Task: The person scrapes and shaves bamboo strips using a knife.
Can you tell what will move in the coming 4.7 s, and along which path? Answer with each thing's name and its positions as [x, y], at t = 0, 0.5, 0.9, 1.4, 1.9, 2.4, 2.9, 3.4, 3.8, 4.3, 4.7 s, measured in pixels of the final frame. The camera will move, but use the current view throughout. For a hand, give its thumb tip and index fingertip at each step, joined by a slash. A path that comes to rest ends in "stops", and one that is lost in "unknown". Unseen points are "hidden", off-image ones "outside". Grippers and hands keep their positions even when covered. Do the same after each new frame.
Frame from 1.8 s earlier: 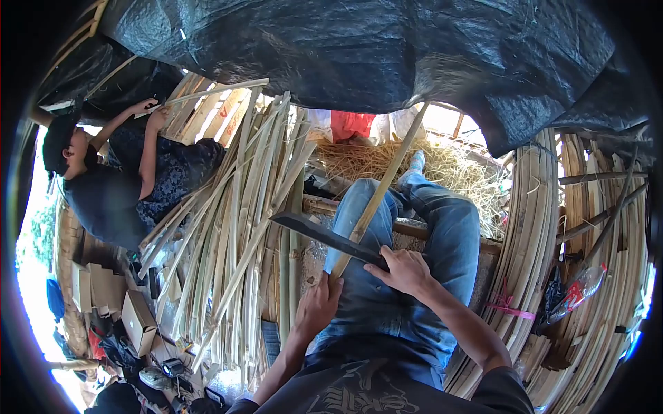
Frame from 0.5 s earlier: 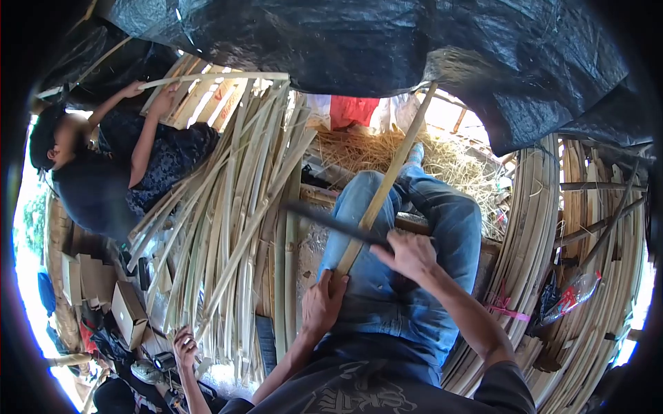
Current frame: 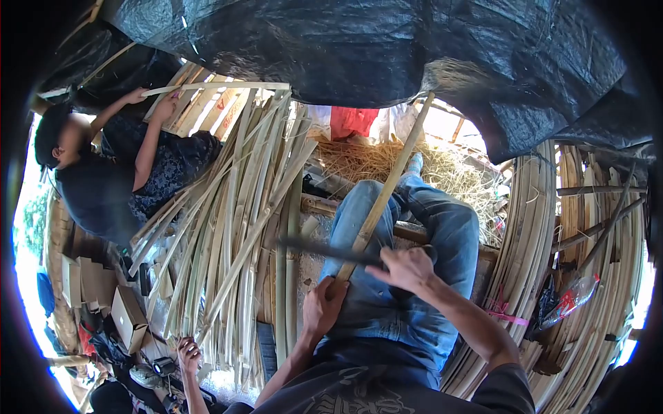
long dark knife: [344, 255] [348, 231] [346, 246] [348, 231] [363, 213] [345, 248] [350, 237] [411, 186] [444, 188] [377, 183] [395, 191]
long bamboo strip: [384, 195] [383, 199] [383, 201] [383, 201] [382, 204] [383, 198] [381, 200] [378, 208] [385, 240] [375, 237] [378, 235]
left hand: [346, 284]/[335, 287] [348, 287]/[336, 291] [347, 286]/[336, 290] [348, 287]/[336, 290] [346, 287]/[334, 290] [345, 285]/[334, 284] [346, 285]/[335, 286] [341, 290]/[325, 284] [291, 266]/[358, 227] [427, 294]/[438, 269] unknown
right hand: [370, 270]/[394, 261] [371, 253]/[394, 250] [369, 265]/[394, 260] [372, 256]/[393, 253] [380, 240]/[402, 243] [376, 258]/[399, 254] [374, 256]/[397, 253] [414, 202]/[413, 221] [432, 199]/[430, 217] [381, 226]/[387, 229] [390, 219]/[396, 231]

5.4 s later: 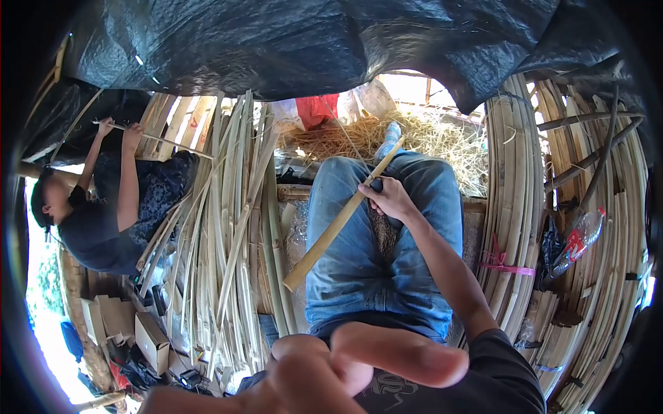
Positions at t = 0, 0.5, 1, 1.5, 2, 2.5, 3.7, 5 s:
long dark knife: [362, 161] [372, 156] [373, 155] [389, 143] [406, 133] [329, 178] [318, 222] [318, 243]
long bamboo strip: [351, 207] [348, 211] [353, 206] [362, 194] [333, 202] [358, 177] [350, 171] [343, 180]
right hand: [360, 186]/[371, 200] [367, 183]/[373, 190] [370, 178]/[378, 189] [380, 167]/[383, 182] [392, 160]/[394, 175] [349, 218]/[364, 203] [347, 234]/[369, 223] [350, 244]/[372, 228]

